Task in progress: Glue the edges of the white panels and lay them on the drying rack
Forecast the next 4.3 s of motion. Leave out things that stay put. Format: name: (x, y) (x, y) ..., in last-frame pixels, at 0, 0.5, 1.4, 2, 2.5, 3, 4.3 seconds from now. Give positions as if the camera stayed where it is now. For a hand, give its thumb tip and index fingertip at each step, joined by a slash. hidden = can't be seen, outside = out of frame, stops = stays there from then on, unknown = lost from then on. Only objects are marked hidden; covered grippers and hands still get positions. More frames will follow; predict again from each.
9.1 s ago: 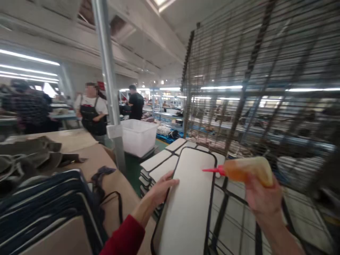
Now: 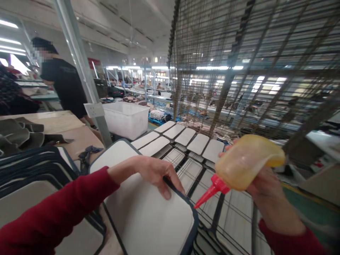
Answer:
glue squeeze bottle with red nozzle: (245, 163) (232, 161) (226, 165) (228, 168) (233, 170) (237, 169) (233, 178)
white panel with dark trim: (143, 205) (150, 206) (145, 212) (143, 216) (138, 217) (134, 209) (126, 208)
left hand: (171, 209)/(188, 201) (171, 214)/(194, 212) (169, 220)/(193, 223) (167, 219)/(193, 215) (165, 209)/(187, 206) (161, 194)/(178, 188) (157, 178)/(171, 176)
right hand: (253, 160)/(237, 144) (235, 157)/(224, 145) (230, 161)/(219, 145) (235, 166)/(222, 150) (241, 169)/(227, 153) (244, 170)/(237, 156) (236, 178)/(237, 167)

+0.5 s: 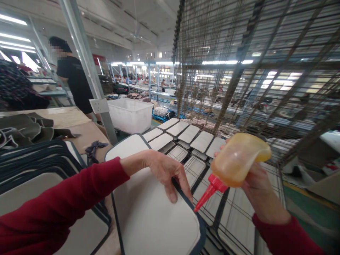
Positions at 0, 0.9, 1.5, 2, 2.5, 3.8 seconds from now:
glue squeeze bottle with red nozzle: (238, 161) (232, 165) (234, 168) (239, 169) (244, 169) (238, 178)
white panel with dark trim: (151, 202) (147, 208) (145, 211) (140, 213) (136, 204) (128, 203)
left hand: (173, 212)/(196, 211) (171, 218)/(195, 222) (168, 217)/(195, 213) (167, 206)/(189, 204) (164, 191)/(181, 185) (159, 174)/(173, 173)
right hand: (243, 157)/(231, 144) (236, 160)/(224, 143) (242, 166)/(228, 149) (249, 169)/(233, 151) (252, 170)/(244, 155) (242, 178)/(243, 166)

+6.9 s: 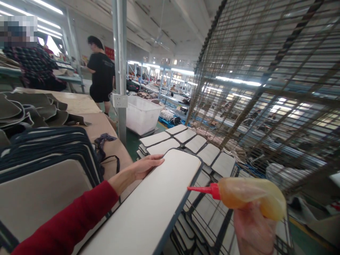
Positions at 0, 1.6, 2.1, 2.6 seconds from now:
glue squeeze bottle with red nozzle: (249, 196) (242, 207) stops
white panel with dark trim: (150, 205) (156, 201) (160, 194) (161, 187)
left hand: (167, 162)/(169, 157) (169, 152)/(169, 150) (167, 148)/(168, 148) (164, 148)/(167, 148)
right hand: (252, 195)/(258, 187) (246, 208)/(248, 194) (245, 210)/(243, 196) (239, 211)/(242, 196)

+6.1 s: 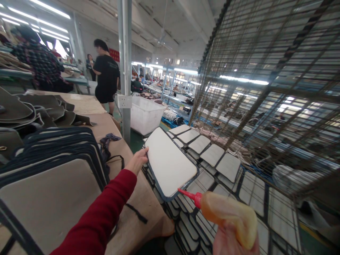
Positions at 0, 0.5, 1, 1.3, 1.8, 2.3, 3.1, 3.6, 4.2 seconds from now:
glue squeeze bottle with red nozzle: (226, 214) (241, 200) (220, 188) (211, 182) (205, 192) (253, 205) (308, 201) (325, 218) (333, 230)
white panel with dark trim: (169, 163) (178, 163) (188, 164) (200, 164) (187, 172) (172, 170) (175, 179) (176, 186) (175, 186)
right hand: (222, 219)/(236, 220) (242, 202)/(234, 196) unknown

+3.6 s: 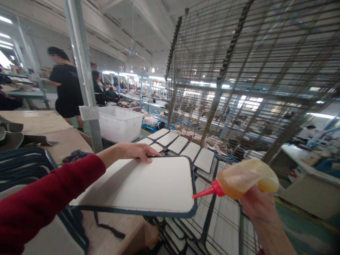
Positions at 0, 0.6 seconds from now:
glue squeeze bottle with red nozzle: (244, 178) (249, 185)
right hand: (250, 180)/(245, 166) (254, 186)/(251, 171)

